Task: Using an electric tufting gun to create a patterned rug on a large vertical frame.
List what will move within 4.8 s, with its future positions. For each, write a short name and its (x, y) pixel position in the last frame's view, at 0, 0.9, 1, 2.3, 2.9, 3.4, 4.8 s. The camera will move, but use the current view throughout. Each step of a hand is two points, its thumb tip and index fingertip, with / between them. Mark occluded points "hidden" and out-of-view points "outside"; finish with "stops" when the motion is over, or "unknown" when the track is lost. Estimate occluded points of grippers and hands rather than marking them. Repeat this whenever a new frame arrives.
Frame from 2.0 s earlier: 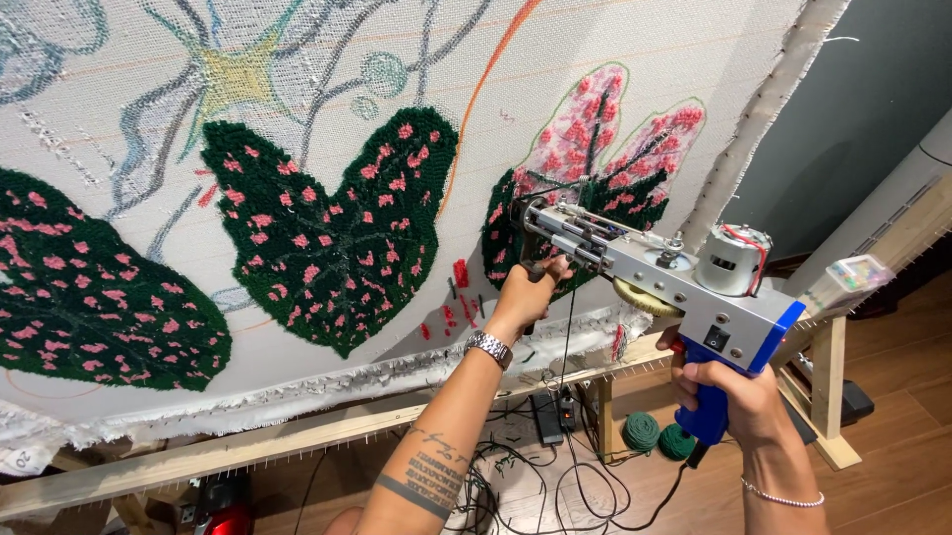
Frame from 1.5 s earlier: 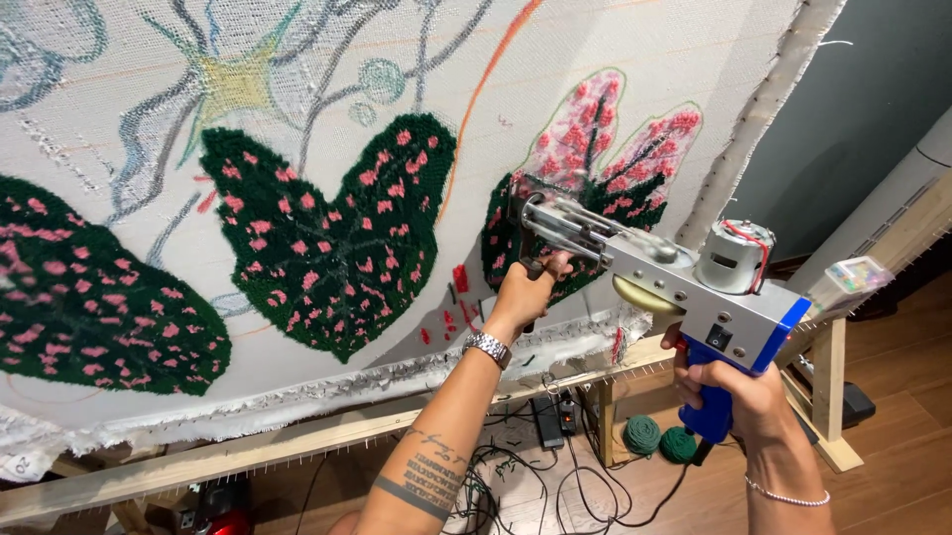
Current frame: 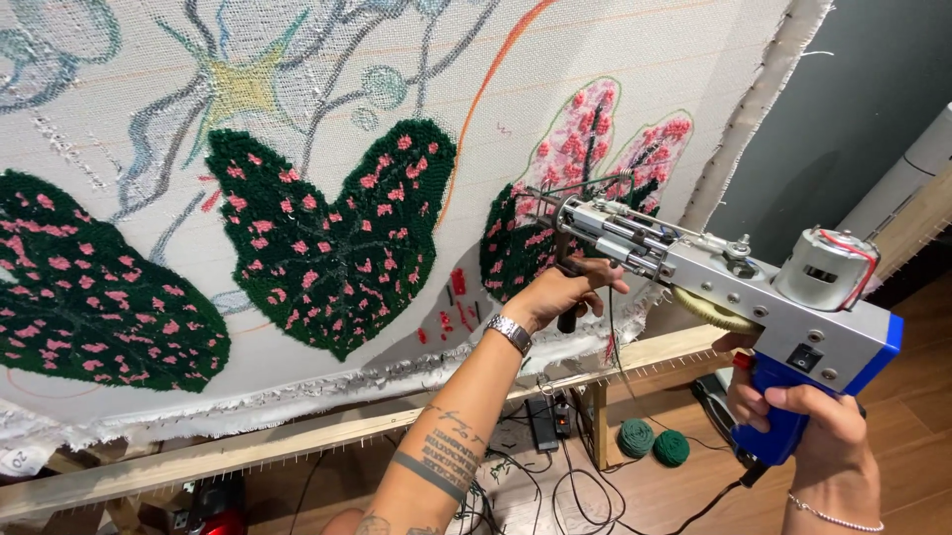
silver and blue tufting gun: (744, 297) (782, 283) (770, 289) (505, 354) (518, 377) (474, 399) (623, 313)
left hand: (614, 272)/(617, 273) (624, 251)/(639, 255) (608, 271)/(632, 265) (414, 377)/(415, 386) (422, 395)/(430, 395) (387, 415)/(393, 425) (513, 353)/(518, 370)
right hand: (781, 394)/(748, 347) (813, 390)/(772, 326) (813, 395)/(760, 338) (521, 278)/(527, 275) (521, 235)/(529, 233) (586, 256)/(602, 296) (674, 355)/(651, 351)

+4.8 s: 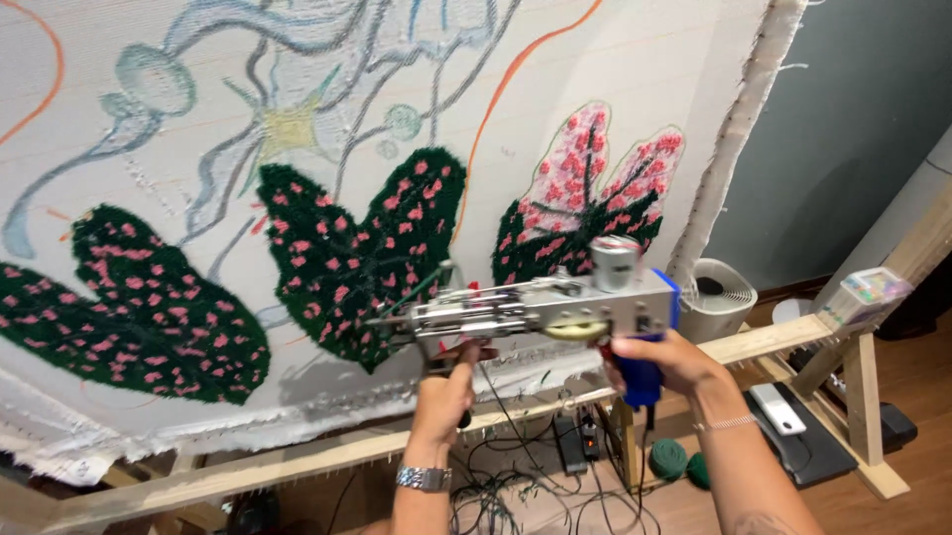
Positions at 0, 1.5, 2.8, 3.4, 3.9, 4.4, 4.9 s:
silver and blue tufting gun: (573, 312) (732, 293) (710, 307) (703, 300) (689, 291) (661, 294) (657, 288)
left hand: (470, 352)/(476, 369) (541, 264)/(533, 252) (591, 310)/(591, 312) (586, 301)/(587, 309) (578, 295)/(576, 301) (567, 281)/(562, 287) (566, 277)/(562, 273)
right hand: (615, 351)/(601, 350) (766, 358)/(714, 336) (732, 366)/(713, 348) (723, 361)/(718, 352) (707, 353)/(702, 348) (670, 355)/(667, 353) (668, 352)/(656, 340)

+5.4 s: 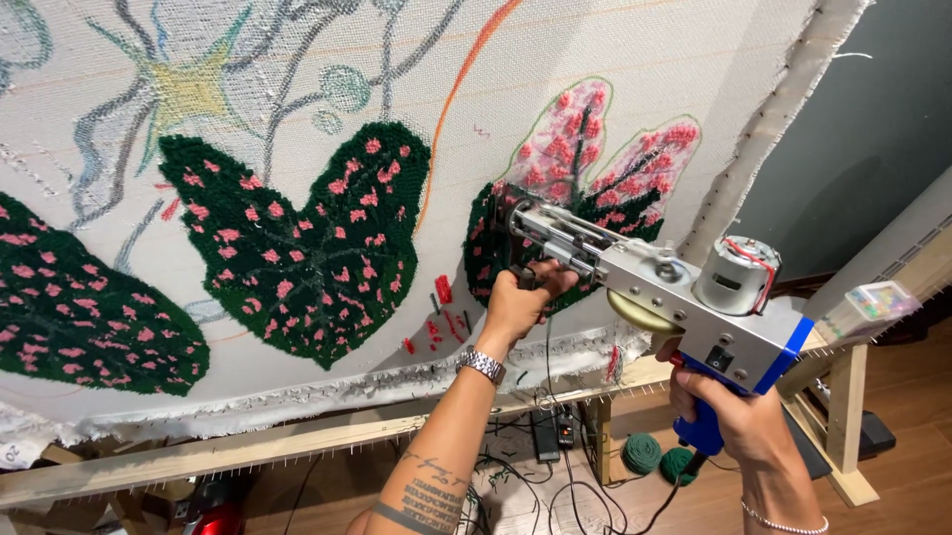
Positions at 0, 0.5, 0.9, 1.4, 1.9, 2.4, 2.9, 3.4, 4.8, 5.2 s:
silver and blue tufting gun: (672, 297) (680, 298) (723, 318) (716, 323) (728, 322) (718, 315) (681, 309) (673, 304) (751, 334) (760, 339)
left hand: (565, 281)/(570, 273) (566, 276)/(566, 266) (593, 302)/(595, 285) (588, 298)/(589, 293) (598, 310)/(590, 312) (592, 309)/(587, 314) (580, 288)/(578, 287) (571, 278)/(572, 268) (565, 296)/(575, 284) (488, 247)/(509, 249)
right hand: (680, 375)/(670, 359) (688, 374)/(673, 352) (742, 405)/(733, 376) (735, 411)/(719, 377) (746, 412)/(733, 386) (734, 407)/(722, 367) (688, 397)/(676, 367) (677, 386)/(664, 363) (777, 433)/(754, 379) (782, 441)/(776, 409)

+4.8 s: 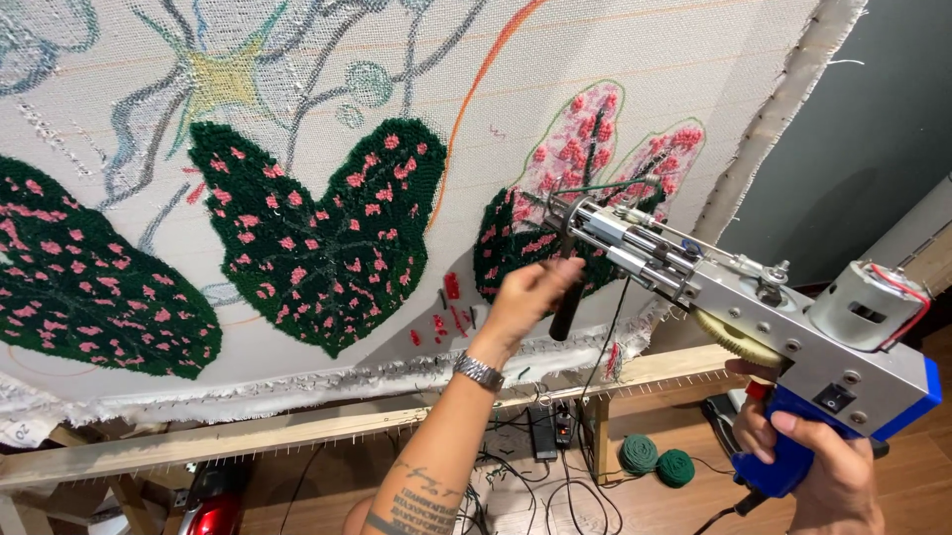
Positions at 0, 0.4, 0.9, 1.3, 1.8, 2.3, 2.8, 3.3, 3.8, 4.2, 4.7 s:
silver and blue tufting gun: (762, 321) (769, 327) (738, 335) (720, 329) (716, 325) (703, 322) (707, 323) (668, 317) (666, 308) (671, 300) (684, 295)
left hand: (580, 283)/(588, 272) (503, 236)/(523, 238) (541, 297)/(550, 275) (595, 313)/(595, 306) (595, 320)/(594, 320) (599, 314)/(593, 312) (604, 309)/(594, 309) (585, 290)/(578, 285) (579, 282)/(569, 277) (581, 277)/(570, 270) (586, 267)/(583, 258)
right hand: (785, 415)/(763, 365) (790, 423)/(784, 394) (759, 423)/(750, 387) (742, 411)/(738, 394) (738, 409)/(727, 390) (724, 400)/(709, 374) (724, 398)/(707, 374) (695, 388)/(688, 374) (680, 374)/(671, 357) (685, 370)/(677, 355) (695, 365)/(686, 344)

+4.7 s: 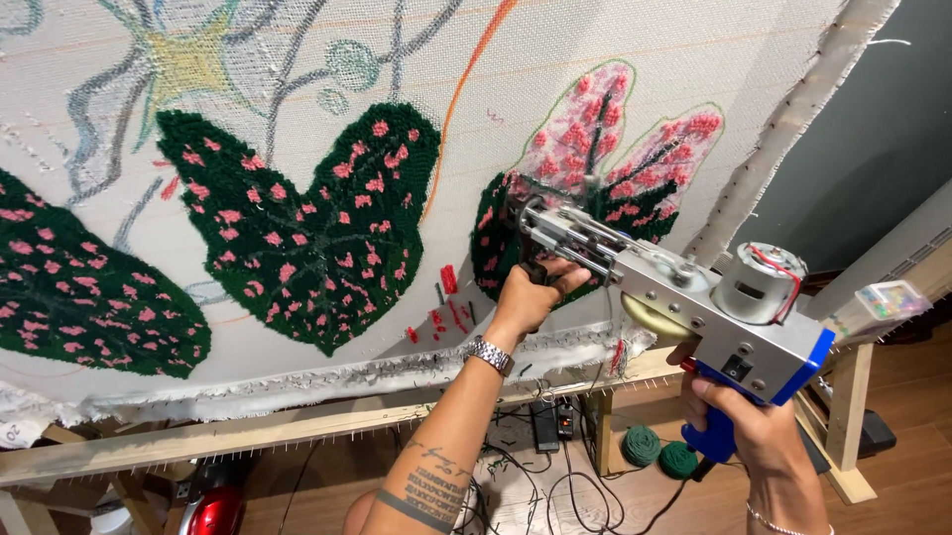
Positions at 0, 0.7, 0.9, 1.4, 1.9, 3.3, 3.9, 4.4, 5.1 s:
silver and blue tufting gun: (687, 308) (750, 357) (766, 366) (801, 361) (805, 366) (761, 356) (762, 359) (764, 361) (786, 381)
left hand: (584, 275)/(581, 263) (618, 313)/(605, 311) (626, 317)/(632, 324) (633, 323)/(627, 327) (622, 334)/(637, 323) (606, 342)/(619, 338) (604, 340)/(620, 335) (606, 342)/(621, 339) (511, 234)/(528, 232)
right hand: (698, 384)/(688, 360) (776, 446)/(769, 421) (787, 452)/(773, 425) (819, 454)/(777, 403) (820, 478)/(779, 424) (770, 441)/(750, 404) (774, 450)/(748, 415) (772, 454)/(738, 414) (807, 474)/(776, 420)

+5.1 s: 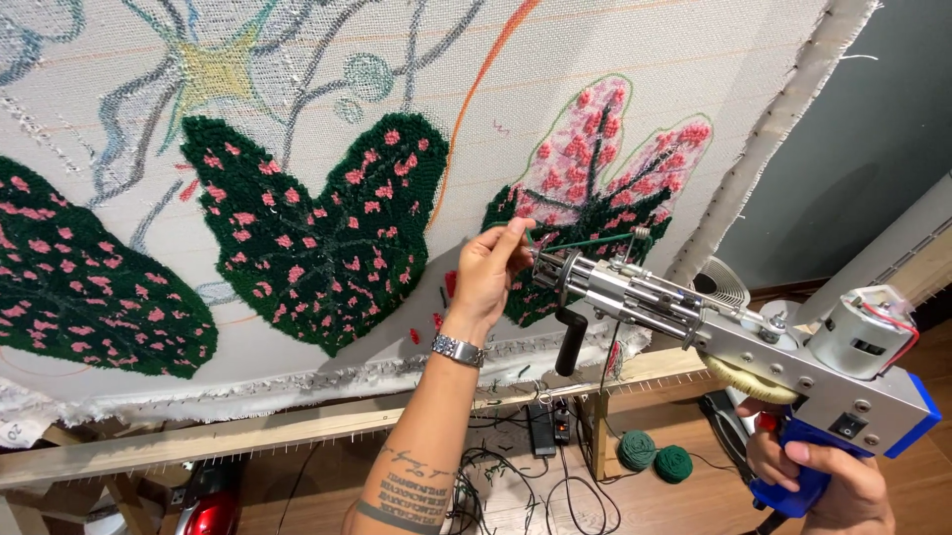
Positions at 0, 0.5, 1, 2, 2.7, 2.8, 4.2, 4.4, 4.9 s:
silver and blue tufting gun: (773, 363) (762, 353) (751, 356) (771, 347) (757, 344) (753, 341) (759, 338) (743, 335) (719, 330)
left hand: (514, 226)/(530, 225) (606, 331)/(590, 324) (613, 337)/(593, 348) (609, 328)/(631, 331) (603, 334)/(622, 336) (604, 328)/(626, 324) (523, 251)/(533, 250) (547, 289)/(550, 269) (607, 317)/(597, 312)
right hand: (794, 447)/(765, 401) (782, 439)/(730, 403) (772, 435)/(735, 398) (791, 436)/(762, 383) (783, 431)/(753, 387) (779, 430)/(745, 391) (786, 436)/(775, 369) (772, 432)/(752, 392) (745, 418)/(728, 387)

